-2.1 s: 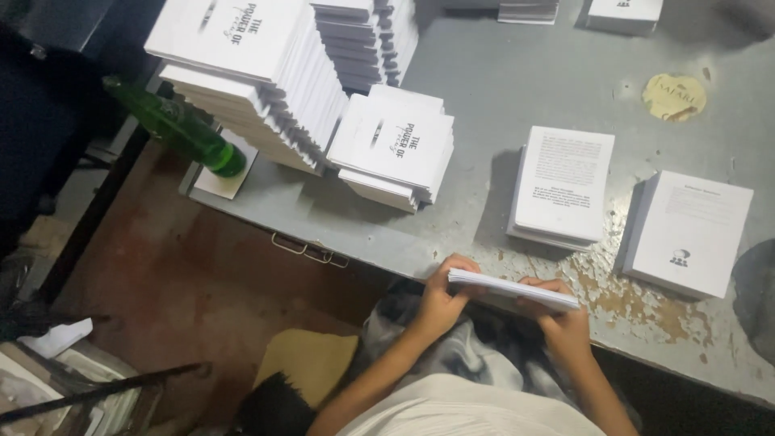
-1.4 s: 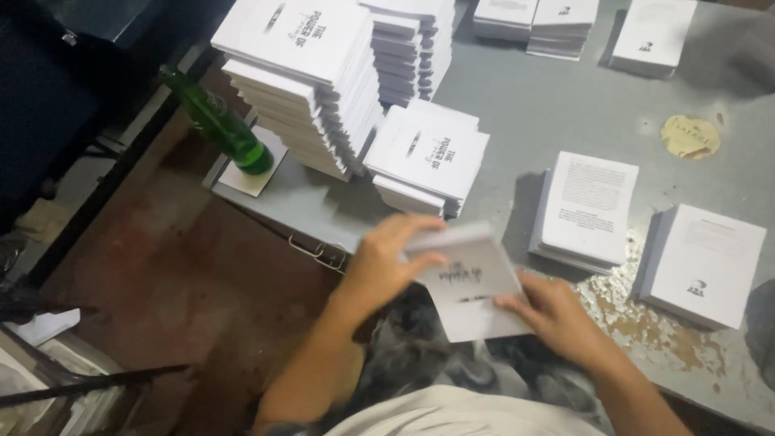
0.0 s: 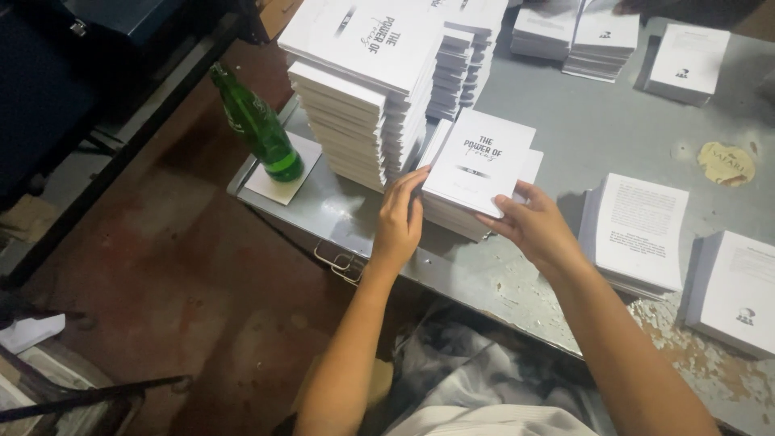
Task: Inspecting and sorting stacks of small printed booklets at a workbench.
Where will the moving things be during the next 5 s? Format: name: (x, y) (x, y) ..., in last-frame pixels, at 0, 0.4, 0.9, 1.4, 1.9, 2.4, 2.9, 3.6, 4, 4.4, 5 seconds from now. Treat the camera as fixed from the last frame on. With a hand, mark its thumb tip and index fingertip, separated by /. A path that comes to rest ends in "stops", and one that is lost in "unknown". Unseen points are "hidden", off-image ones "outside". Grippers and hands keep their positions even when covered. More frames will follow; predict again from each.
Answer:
booklet section with title and text pages: (641, 230) (641, 230) (641, 230) (641, 230) (641, 230) (639, 236) (661, 215) (672, 233) (660, 237) (632, 255) (570, 309)
left hand: (416, 196)/(430, 175) (417, 196)/(431, 177) (420, 197)/(440, 177) (550, 249)/(557, 237) (648, 226)/(659, 235) (650, 232)/(660, 235) (645, 208)/(658, 226) (685, 212)/(685, 241) (655, 223)/(665, 256) (631, 258)/(614, 237) (588, 296)/(598, 312)
right hand: (494, 198)/(508, 185) (520, 193)/(521, 188) (654, 228)/(636, 202) (726, 205)/(744, 186) (666, 216)/(684, 192) (663, 214)/(679, 196) (672, 234)/(689, 221) (675, 241)/(688, 242) (674, 243)/(689, 239) (679, 246)/(712, 202) (562, 324)/(555, 305)

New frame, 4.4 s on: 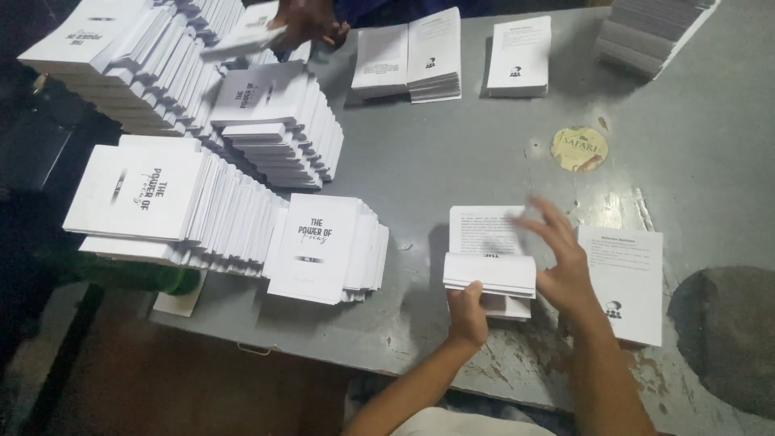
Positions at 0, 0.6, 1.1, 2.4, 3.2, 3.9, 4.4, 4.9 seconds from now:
booklet section with title and text pages: (490, 274) (419, 359) (416, 345) (416, 349) (416, 349) (416, 349) (416, 349) (404, 394)
booklet section with illustrated page: (621, 283) (621, 283) (621, 283) (630, 270) (632, 284) (638, 289) (543, 399) (493, 399)
left hand: (486, 280)/(480, 256) (395, 362)/(425, 366) (397, 339)/(419, 332) (639, 284)/(645, 291) (619, 276)/(624, 268) (612, 278)/(607, 322) (357, 358)/(371, 389) (395, 421)/(378, 434)
right hand: (508, 265)/(513, 221) (438, 364)/(434, 344) (497, 368)/(482, 353) (660, 279)/(675, 259) (664, 285)/(676, 276) (681, 307)/(688, 289) (575, 388)/(571, 366) (515, 389)/(519, 379)

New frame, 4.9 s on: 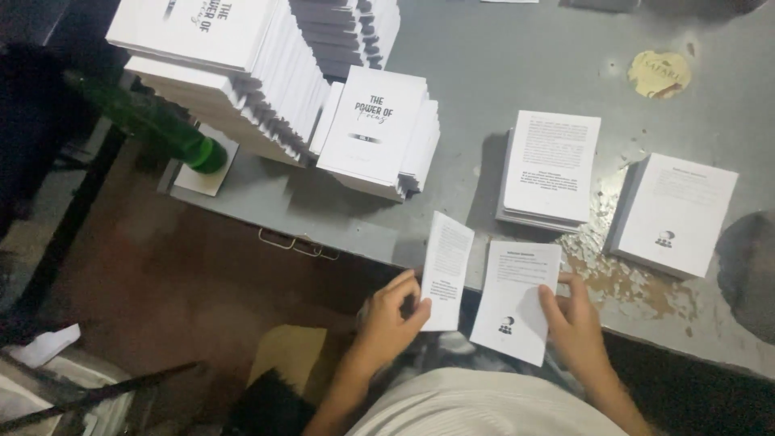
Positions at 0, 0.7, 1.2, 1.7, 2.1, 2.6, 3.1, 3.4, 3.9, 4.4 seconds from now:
booklet section with title and text pages: (446, 272) (474, 283) (508, 288) (505, 276) (486, 269) (430, 245) (386, 112) (365, 122) stops
booklet section with illustrated page: (517, 300) (478, 279) (508, 284) (505, 273) hidden hidden hidden hidden hidden hidden
left hand: (426, 302)/(409, 310) (471, 291)/(455, 232) (482, 278)/(475, 274) (463, 276)/(464, 258) (446, 269)/(442, 251) (385, 250)/(387, 224) (365, 211)/(350, 182) (368, 209)/(352, 185) (368, 210)/(354, 186) (362, 205)/(360, 184)
right hand: (544, 290)/(546, 285) (515, 306)/(502, 283) (520, 293)/(525, 291) (514, 288)/(522, 275) (517, 287)/(520, 262) (470, 258)/(475, 227) (418, 123)/(415, 115) (391, 130)/(395, 121) (395, 134)/(409, 128) (402, 133)/(420, 122)

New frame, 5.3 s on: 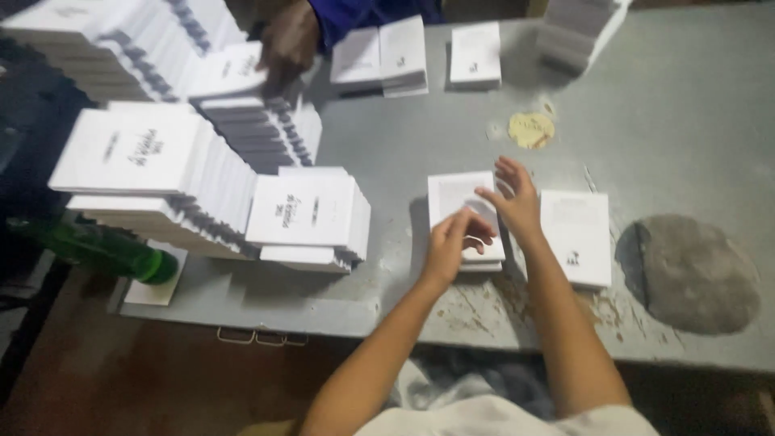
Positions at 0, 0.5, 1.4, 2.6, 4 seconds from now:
booklet section with title and text pages: (464, 212) (466, 214) (475, 224) (467, 237) (395, 310)
left hand: (469, 208)/(489, 226) (480, 217)/(491, 222) (470, 219)/(476, 224) (466, 247)/(465, 232) (581, 261)/(590, 282)
right hand: (474, 191)/(501, 159) (475, 199)/(494, 170) (495, 226)/(511, 225) (495, 221)/(488, 214) (585, 241)/(601, 195)

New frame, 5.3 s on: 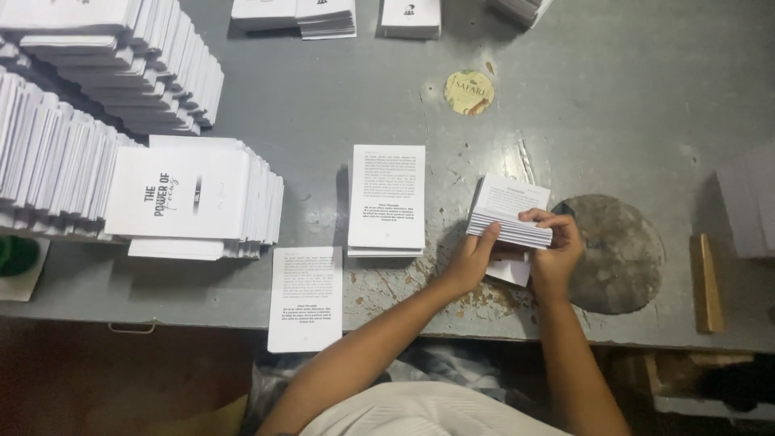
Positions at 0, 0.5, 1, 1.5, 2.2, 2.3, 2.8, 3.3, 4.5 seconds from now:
booklet section with illustrated page: (510, 230) (509, 232) (510, 231) (511, 229) (504, 233) (505, 232) (507, 246) (532, 236) (368, 330)
left hand: (503, 222)/(508, 221) (502, 218)/(516, 234) (508, 237)/(522, 245) (499, 239)/(515, 245) (489, 227)/(510, 233) (488, 225)/(509, 234) (496, 238)/(505, 249) (453, 248)/(506, 273) (287, 350)/(277, 345)
right hand: (524, 221)/(540, 227) (519, 224)/(539, 229) (519, 227)/(541, 222) (538, 224)/(542, 216) (514, 229)/(529, 230) (517, 229)/(532, 230) (523, 240)/(575, 197) (554, 245)/(559, 263) (381, 326)/(388, 301)

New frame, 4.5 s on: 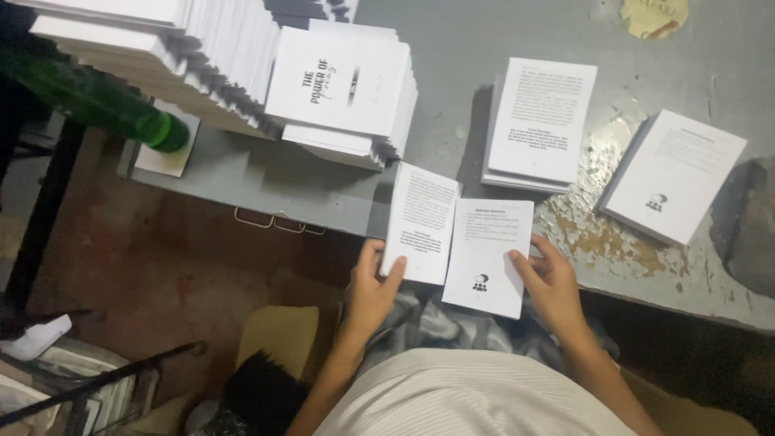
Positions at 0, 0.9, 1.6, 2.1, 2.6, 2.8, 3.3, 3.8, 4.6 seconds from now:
booklet section with title and text pages: (420, 224) (460, 246) (495, 242) (494, 234) (497, 240) (499, 243) (500, 238) (483, 249) (378, 50)
booklet section with illustrated page: (489, 257) (464, 242) (498, 239) (495, 231) (498, 239) (500, 242) (501, 237) hidden hidden
left hand: (407, 259)/(395, 253) (461, 252)/(457, 228) (476, 242)/(462, 231) (471, 238)/(457, 224) (477, 241)/(462, 226) (477, 244)/(463, 231) (459, 240)/(464, 229) (435, 247)/(434, 228) (207, 205)/(271, 154)
right hand: (506, 255)/(513, 233) (513, 269)/(492, 247) (527, 250)/(529, 245) (514, 251)/(521, 220) (511, 251)/(523, 245) (509, 254)/(529, 241) (511, 249)/(526, 239) (520, 270)/(523, 238) (380, 85)/(385, 51)

